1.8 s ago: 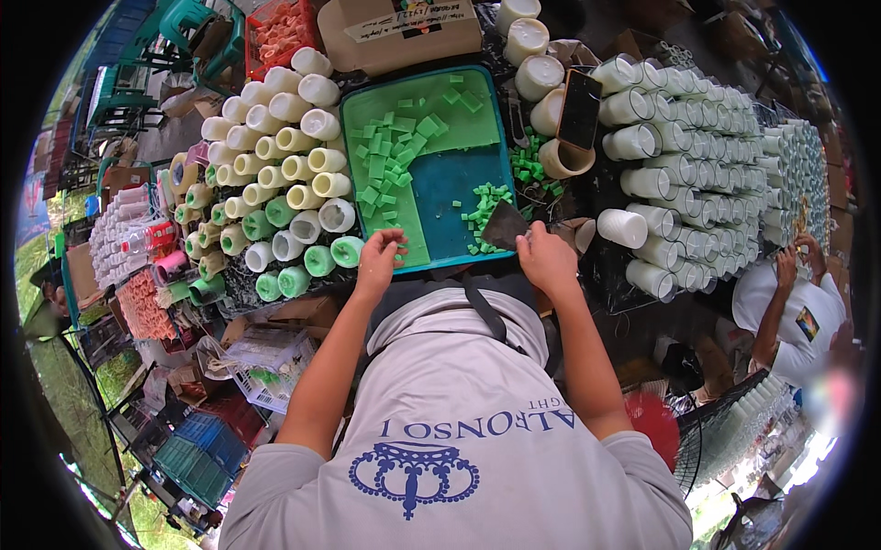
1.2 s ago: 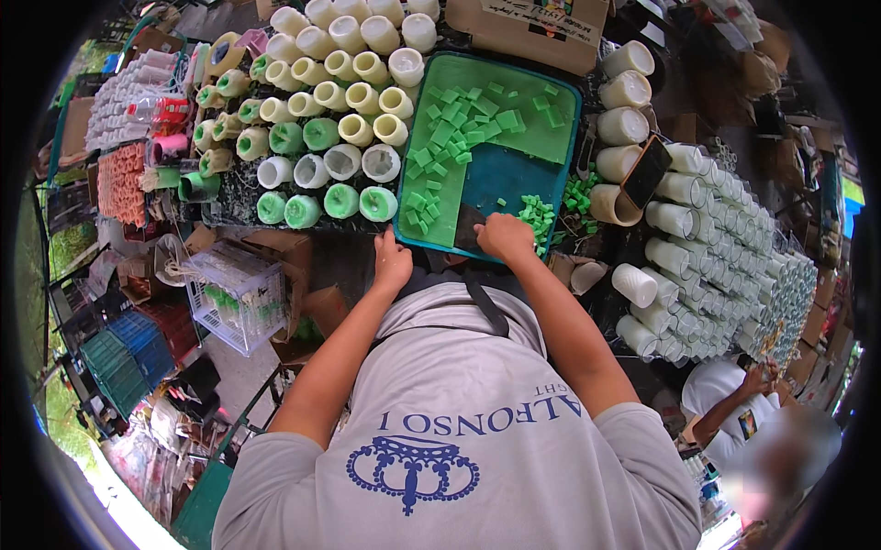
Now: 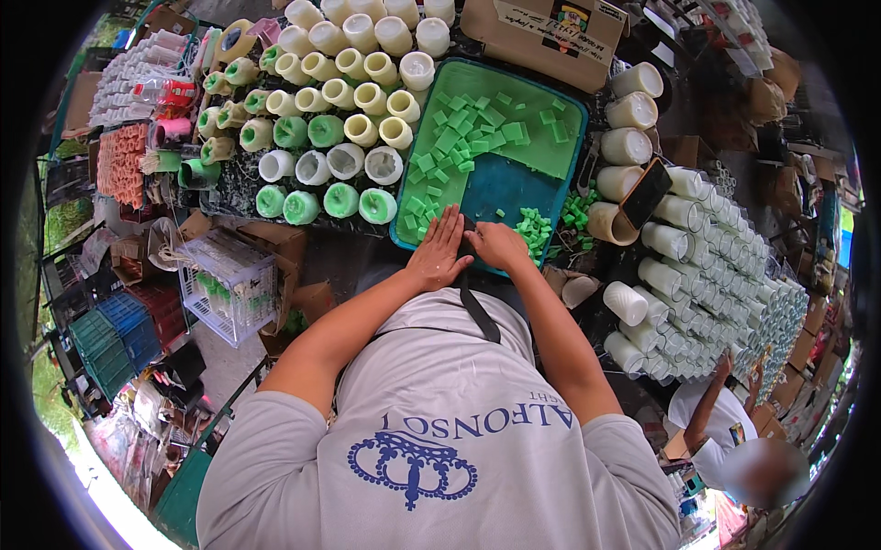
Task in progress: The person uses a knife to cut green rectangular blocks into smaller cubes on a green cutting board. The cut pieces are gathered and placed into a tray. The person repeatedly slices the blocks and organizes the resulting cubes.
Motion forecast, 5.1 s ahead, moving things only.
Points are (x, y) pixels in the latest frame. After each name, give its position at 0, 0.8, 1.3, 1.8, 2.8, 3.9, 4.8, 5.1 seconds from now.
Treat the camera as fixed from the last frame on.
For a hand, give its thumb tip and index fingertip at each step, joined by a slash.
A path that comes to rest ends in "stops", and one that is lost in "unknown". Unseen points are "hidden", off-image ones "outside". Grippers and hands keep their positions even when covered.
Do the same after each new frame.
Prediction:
metal scraper: (468, 239) (527, 203) (520, 204) (524, 220) (527, 232) (483, 194) stops
green wax slab: hidden (528, 174) (530, 165) (492, 162) (527, 126) hidden hidden hidden
left hand: (470, 259)/(461, 214) (535, 185)/(524, 160) (540, 170)/(530, 163) (501, 143)/(505, 152) (505, 118)/(509, 123) (416, 253)/(388, 231) (412, 259)/(386, 228) (438, 242)/(413, 216)
right hand: (468, 233)/(481, 238) (527, 209)/(528, 221) (529, 219)/(528, 227) (535, 237)/(533, 247) (536, 248)/(533, 259) (495, 192)/(511, 196) (481, 189)/(496, 193) (488, 197)/(503, 204)

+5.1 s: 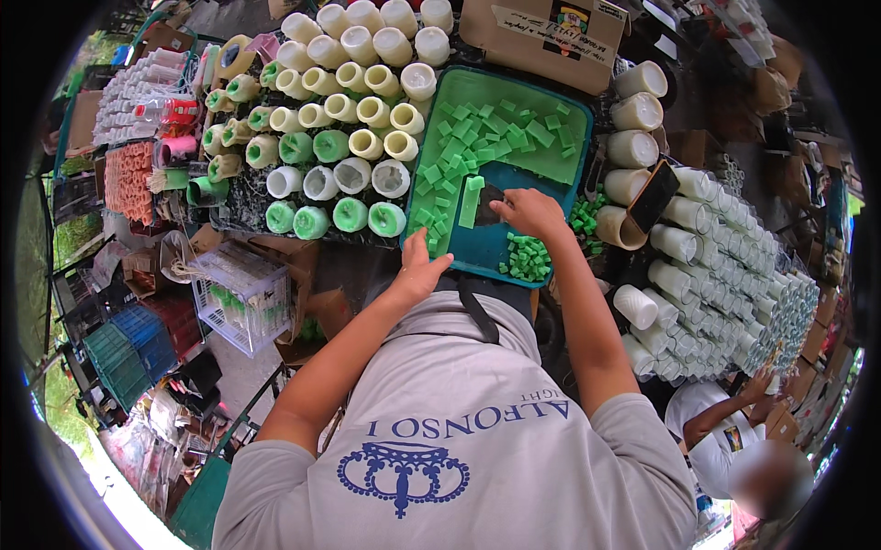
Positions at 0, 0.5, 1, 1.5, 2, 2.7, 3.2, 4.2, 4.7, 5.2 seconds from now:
metal scraper: (490, 206) (514, 236) (546, 244) (529, 219) (530, 235) (533, 246) (507, 218) (483, 188) (486, 181) (491, 193)
green wax slab: (471, 202) (511, 204) (530, 228) (519, 189) (523, 204) (498, 173) (481, 153) hidden hidden hidden
left hand: (447, 253)/(422, 227) (524, 204)/(515, 195) (509, 187)/(502, 185) (541, 189)/(516, 171) (540, 204)/(521, 200) (524, 132)/(520, 116) (473, 141)/(469, 102) (453, 152)/(458, 126) (472, 202)/(472, 170) (473, 200)/(472, 170)
right hand: (496, 205)/(511, 212) (519, 240)/(531, 251) (552, 249)/(555, 262) (531, 224)/(536, 235) (528, 247)/(530, 256) (544, 263)/(546, 270) (517, 231)/(528, 233) (496, 189)/(504, 197) (491, 180)/(502, 189) (501, 192)/(509, 200)

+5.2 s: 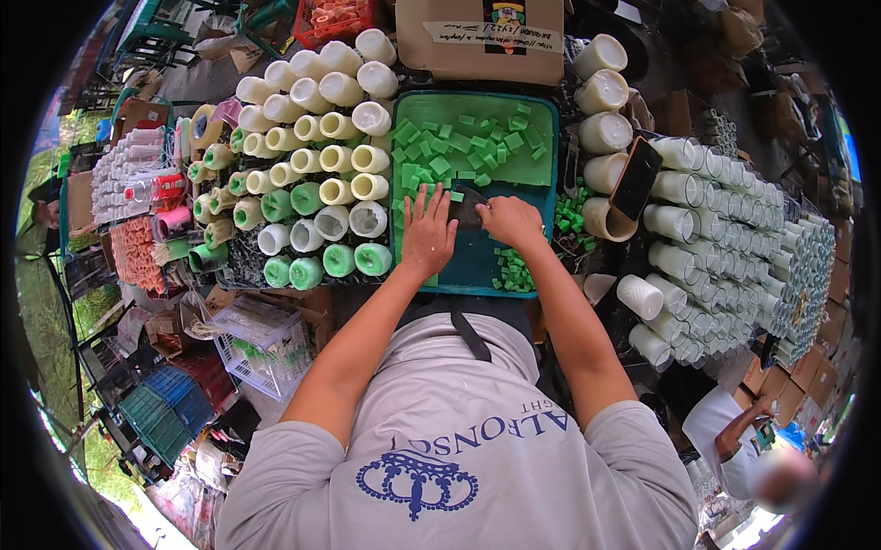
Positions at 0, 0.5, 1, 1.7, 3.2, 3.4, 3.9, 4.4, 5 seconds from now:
metal scraper: (471, 210) (460, 201) (472, 207) (493, 226) (462, 265) (472, 264) (509, 281) (533, 280) (543, 278)
thin green wax strip: hidden hidden hidden (432, 263) (441, 262) (452, 254) (488, 241) (492, 261) (497, 264)
left hand: (453, 222)/(446, 192) (455, 219)/(447, 190) (465, 232)/(461, 194) (472, 180)/(464, 145) (439, 286)/(424, 262) (470, 268)/(448, 242) (479, 227)/(489, 244) (498, 239)/(503, 249) (497, 252)/(508, 248)
right hand: (480, 207)/(491, 213) (466, 200)/(479, 204) (480, 201)/(494, 210) (507, 235)/(519, 235) (471, 267)/(486, 269) (480, 270)/(494, 275) (524, 291)/(530, 302) (546, 291)/(548, 304) (554, 290)/(556, 304)

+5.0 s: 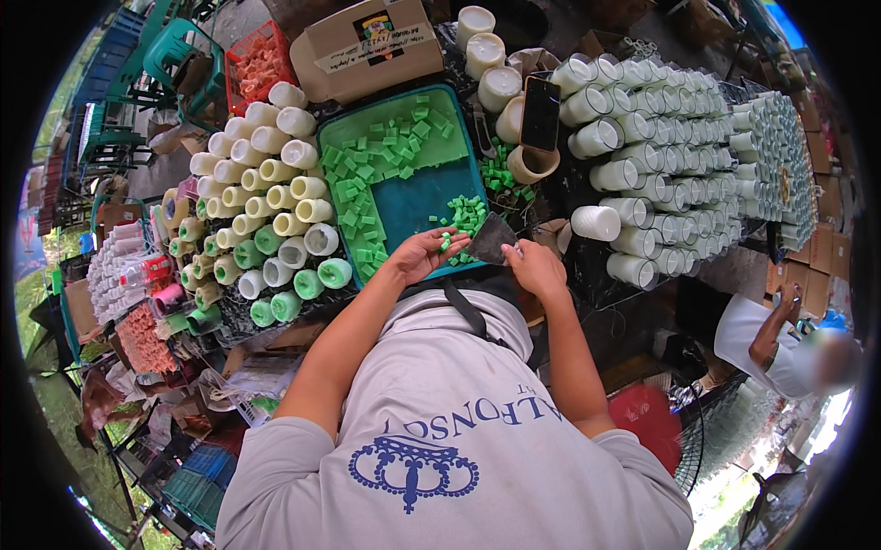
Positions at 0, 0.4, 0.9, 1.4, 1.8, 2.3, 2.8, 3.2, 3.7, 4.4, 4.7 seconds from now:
left hand: (444, 233)/(456, 228) (440, 230)/(448, 235) (431, 215)/(439, 204) (442, 213)/(441, 207) (447, 212)/(447, 211) (442, 207)/(448, 209) (443, 202)/(446, 208) (425, 191)/(427, 209) (413, 244)/(405, 235) (435, 237)/(433, 227) (433, 202)/(436, 197)
right hand: (506, 247)/(517, 262) (506, 245)/(517, 259) (509, 246)/(519, 260) (509, 248)/(519, 264) (503, 241)/(515, 253) (504, 243)/(516, 255) (504, 243)/(517, 254) (501, 241)/(513, 250) (511, 240)/(523, 250) (513, 234)/(526, 245) (516, 240)/(530, 252)

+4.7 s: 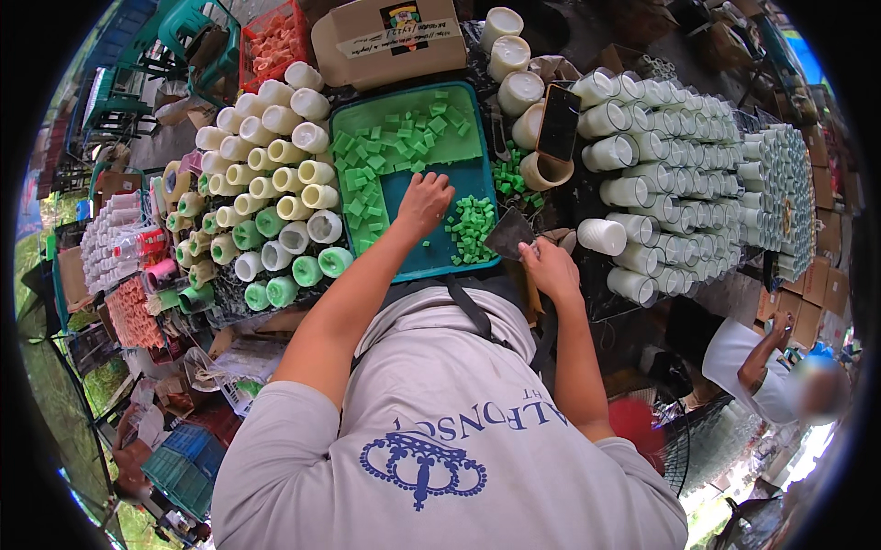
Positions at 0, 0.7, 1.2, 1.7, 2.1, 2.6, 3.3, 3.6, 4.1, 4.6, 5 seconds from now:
metal scraper: (511, 236) (467, 241) (470, 230) (449, 243) (428, 207) (463, 192) (488, 219) (488, 220) (495, 224) (421, 220) (406, 211)
left hand: (440, 199)/(445, 194) (412, 253)/(410, 242) (426, 255)/(425, 239) (384, 287)/(372, 278) (402, 275)/(393, 255) (421, 241)/(420, 223) (414, 203)/(403, 185) (422, 186)/(424, 170) (387, 229)/(384, 217) (388, 252)/(375, 231) (385, 239)/(357, 225)
right hand: (522, 245)/(534, 258) (482, 250)/(495, 248) (485, 241)/(493, 235) (463, 242)/(468, 236) (448, 213)/(451, 194) (476, 197)/(490, 189) (500, 233)/(513, 221) (501, 236)/(515, 225) (506, 242)/(519, 238) (434, 218)/(449, 216) (419, 206)/(436, 206)

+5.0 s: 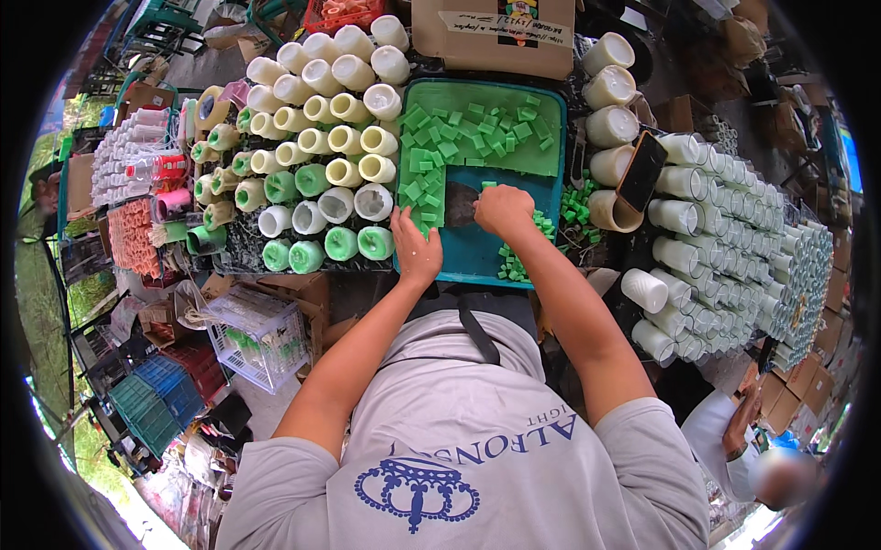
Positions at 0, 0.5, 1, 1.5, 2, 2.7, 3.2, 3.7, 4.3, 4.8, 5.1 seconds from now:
metal scraper: (461, 206) (463, 204) (464, 207) (466, 188) (466, 201) (515, 269) (544, 281) (553, 277) (556, 273) (553, 276) (549, 280)
thin green wax strips: hidden (444, 204) (447, 209) (448, 189) (448, 202) (505, 227) (498, 253) (503, 246) (502, 250) hidden hidden
left hand: (431, 229)/(406, 207) (424, 229)/(402, 206) (425, 232)/(405, 207) (426, 231)/(405, 206) (434, 229)/(409, 206) (513, 228)/(506, 220) (506, 234)/(513, 241) (506, 247)/(521, 239) (510, 230)/(517, 236) (489, 202)/(487, 173) (489, 212)/(496, 186)
right hand: (476, 206)/(492, 209) (475, 202)/(492, 205) (475, 204)/(491, 208) (477, 184)/(495, 186) (478, 201)/(490, 207) (535, 279)/(539, 290) (561, 295)/(557, 307) (567, 293)/(566, 305) (569, 289)/(568, 302) (569, 292)/(569, 306) (564, 296)/(567, 309)

